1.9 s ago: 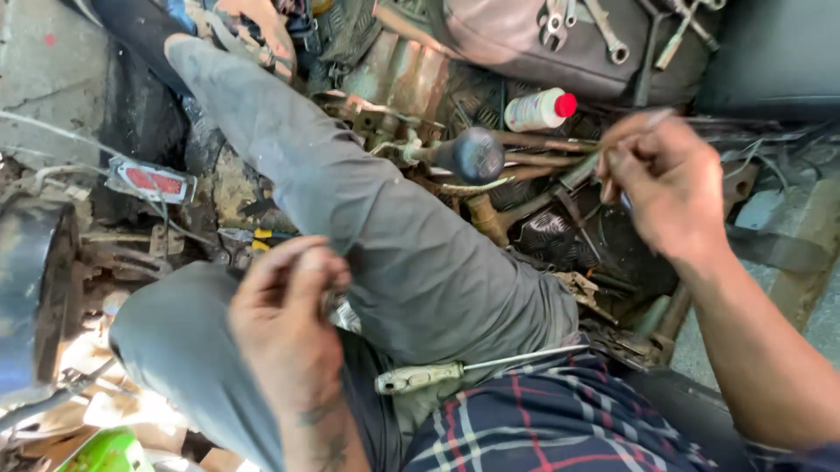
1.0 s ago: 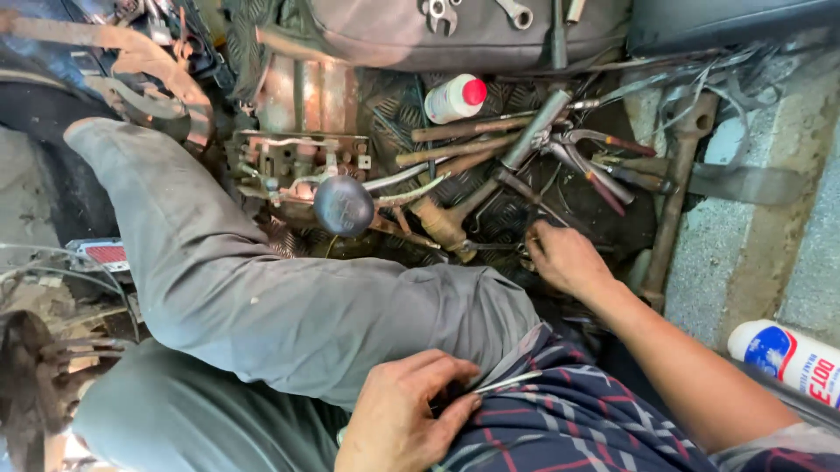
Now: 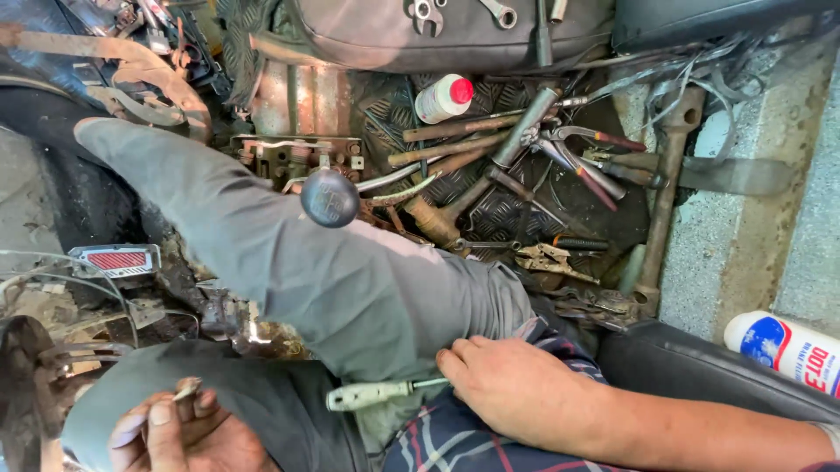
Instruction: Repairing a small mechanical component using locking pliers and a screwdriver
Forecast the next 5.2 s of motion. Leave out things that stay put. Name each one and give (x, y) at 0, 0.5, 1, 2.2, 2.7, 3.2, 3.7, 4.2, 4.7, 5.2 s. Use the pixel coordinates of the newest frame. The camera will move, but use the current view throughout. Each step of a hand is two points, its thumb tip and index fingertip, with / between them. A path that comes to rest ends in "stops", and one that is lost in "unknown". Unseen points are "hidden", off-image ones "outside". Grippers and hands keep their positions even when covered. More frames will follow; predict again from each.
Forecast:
screwdriver with pale handle: (400, 388) (468, 203) hidden (425, 193) stops
rusty locking pliers: hidden hidden hidden hidden hidden hidden hidden (327, 283) outside outside
small brass fitting: (188, 387) (173, 454) hidden hidden hidden hidden hidden hidden outside outside
left hand: (159, 415)/(148, 418) (141, 458)/(108, 449) outside outside outside unknown
right hand: (454, 396)/(458, 375) (501, 249)/(482, 247) (500, 211)/(486, 191) (337, 333)/(309, 316) (344, 335)/(318, 322) (537, 310)/(526, 286) (437, 237)/(424, 211) (336, 290)/(290, 283) outside outside

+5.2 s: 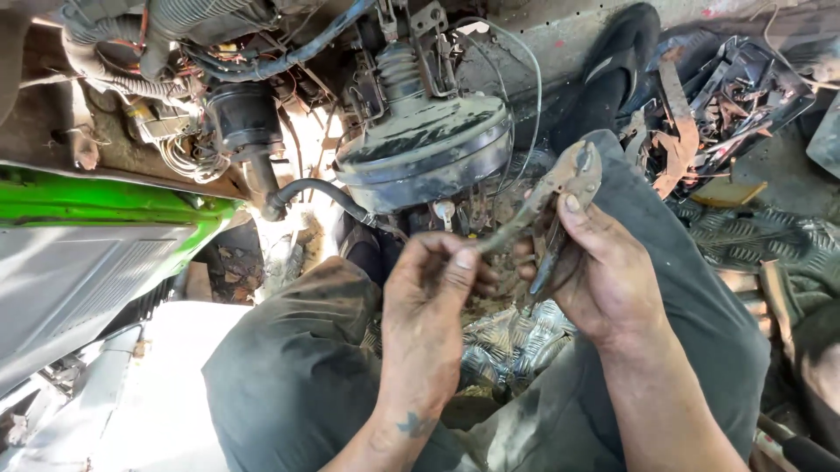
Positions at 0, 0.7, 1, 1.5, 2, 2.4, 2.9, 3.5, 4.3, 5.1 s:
rusty locking pliers: (554, 203) (632, 243) (648, 244) (680, 246) (727, 263) (750, 273) (757, 284) outside outside outside
small brass fitting: (488, 295) (545, 270) (559, 265) (574, 313) (575, 315) (576, 316) hidden hidden hidden hidden
left hand: (470, 259)/(469, 257) (537, 281)/(528, 272) (562, 292)/(554, 276) (564, 327)/(570, 309) (563, 312)/(577, 334) (556, 310)/(565, 333) (573, 329)/(571, 327) (594, 355)/(570, 378) (610, 471)/outside outside/(556, 467)
right hand: (574, 202)/(543, 198) (664, 214)/(639, 211) (680, 214)/(659, 223) (718, 226)/(697, 222) (761, 253)/(741, 245) (778, 260)/(756, 254) (775, 269)/(755, 262) outside/(574, 463) outside outside

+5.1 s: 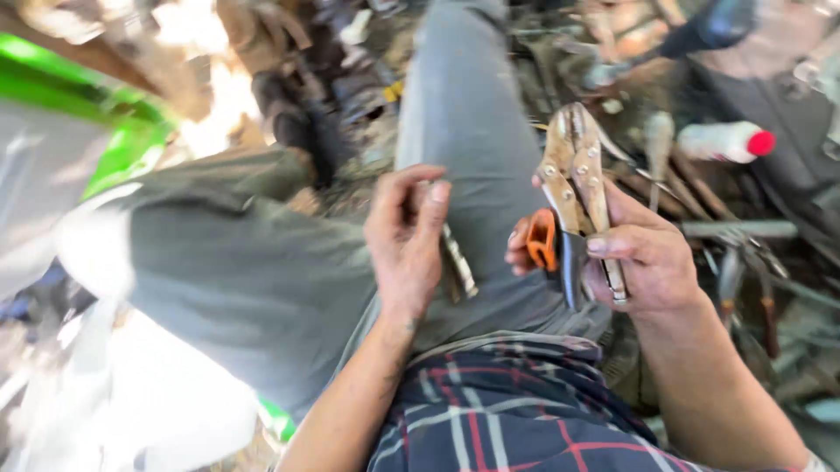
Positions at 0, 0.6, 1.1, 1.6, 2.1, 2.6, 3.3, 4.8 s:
rusty locking pliers: (446, 249) (356, 228) (386, 272) (341, 397) stops
silver locking pliers with black grip: (580, 197) (491, 239) (526, 229) (438, 251) (265, 355) (273, 343) (241, 361) (237, 385)
orange utility knife: (542, 243) (475, 297) (475, 297) (475, 297) hidden hidden hidden hidden
small brass fitting: hidden hidden hidden hidden hidden (417, 310) (391, 317) (384, 325)
pliers adjusting screw: (617, 288) (596, 286) (583, 284) hidden hidden hidden hidden hidden
left hand: (439, 187)/(444, 169) (392, 247)/(365, 214) (371, 316)/(389, 273) (341, 419)/(317, 345) (202, 329)/(256, 327) (281, 336)/(297, 320) (246, 367)/(265, 340) (265, 397)/(274, 358)
right hand: (600, 247)/(541, 181) (507, 273)/(491, 239) (564, 250)/(527, 235) (481, 255)/(443, 257) (400, 328)/(386, 352) (401, 338)/(410, 317) (409, 326)/(396, 317) (401, 321)/(369, 316)

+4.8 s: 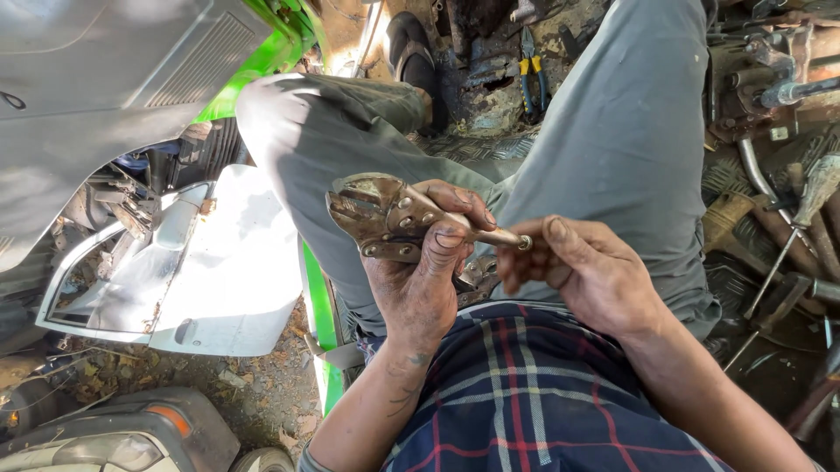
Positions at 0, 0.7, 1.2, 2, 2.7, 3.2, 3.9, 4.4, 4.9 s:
silver locking pliers with black grip: (407, 223) (385, 220) (376, 228) (376, 227) (378, 219) (382, 218) (407, 222) (399, 215) (398, 211)
small brass fitting: (524, 243) (517, 236) (512, 235) (514, 242) (516, 246) (520, 248) (510, 255) (521, 256) (524, 252)
left hand: (459, 225)/(462, 205) (436, 226)/(437, 204) (432, 232)/(431, 206) (430, 229)/(430, 205) (427, 223)/(428, 201) (433, 223)/(431, 198) (455, 225)/(454, 206) (451, 216)/(450, 199) (448, 213)/(450, 196)
right hand: (546, 242)/(508, 232) (544, 231)/(507, 229) (531, 269)/(542, 203) (540, 259)/(522, 204) (538, 260)/(517, 214) (530, 253)/(513, 252) (516, 261)/(501, 253) (520, 260)/(508, 245) (537, 249)/(505, 231)

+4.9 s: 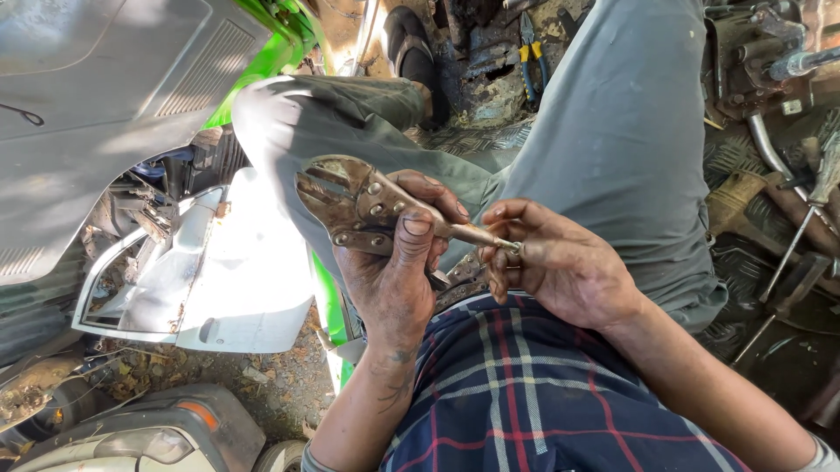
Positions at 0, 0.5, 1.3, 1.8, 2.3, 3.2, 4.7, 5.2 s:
rusty locking pliers: (463, 278) (463, 278) (463, 278) (463, 278) (463, 278) hidden (413, 214) (407, 222)
silver locking pliers with black grip: (378, 212) (383, 210) (357, 202) (433, 209) (403, 191) (356, 292) stops
small brass fitting: (514, 246) (507, 246) (501, 231) (685, 204) hidden hidden (548, 219) (542, 215)
left hand: (426, 212)/(430, 195) (430, 210)/(429, 190) (369, 193)/(391, 179) (421, 194)/(447, 183) (420, 230)/(423, 220) (442, 292)/(436, 265) (435, 214)/(451, 194) (446, 225)/(454, 201)
right hand: (527, 243)/(495, 226) (518, 234)/(493, 251) (523, 251)/(510, 223) (672, 225)/(673, 188) (618, 304)/(620, 272) (594, 283)/(593, 253) (576, 212)/(542, 206) (555, 217)/(540, 226)

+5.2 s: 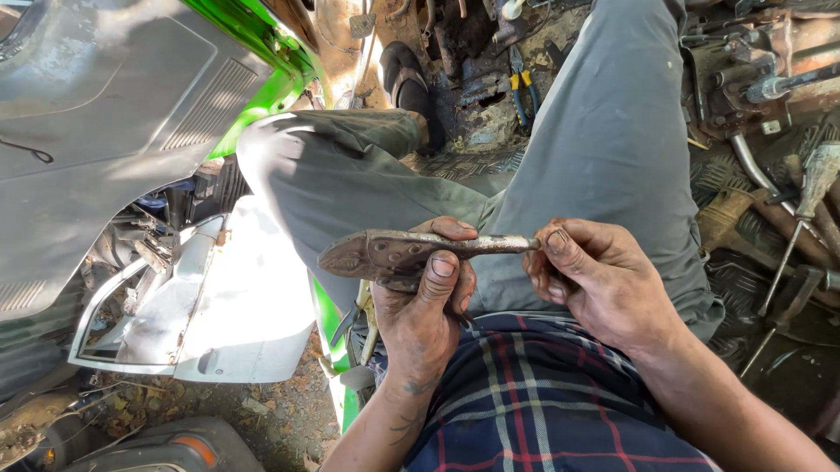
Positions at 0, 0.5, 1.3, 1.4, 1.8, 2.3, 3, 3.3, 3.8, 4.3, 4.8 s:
rusty locking pliers: (407, 257) (399, 258) (393, 252) (394, 253) (392, 252) (391, 247) (405, 241) (402, 235) (397, 236) (394, 232) (396, 239)
left hand: (445, 257)/(452, 233) (437, 254)/(444, 233) (430, 248)/(436, 226) (432, 247)/(437, 227) (431, 248)/(438, 225) (426, 246)/(430, 228) (436, 239)/(437, 224) (432, 235)/(434, 221) (426, 233)/(428, 214) (420, 232)/(422, 213) (431, 237)/(427, 223)
right hand: (551, 244)/(537, 254) (549, 249)/(537, 238) (545, 260)/(535, 213) (549, 255)/(530, 216) (551, 240)/(525, 232) (539, 257)/(537, 220) (548, 265)/(534, 215) (535, 266)/(534, 224) (555, 241)/(532, 237) (538, 265)/(542, 225) (552, 244)/(530, 231)

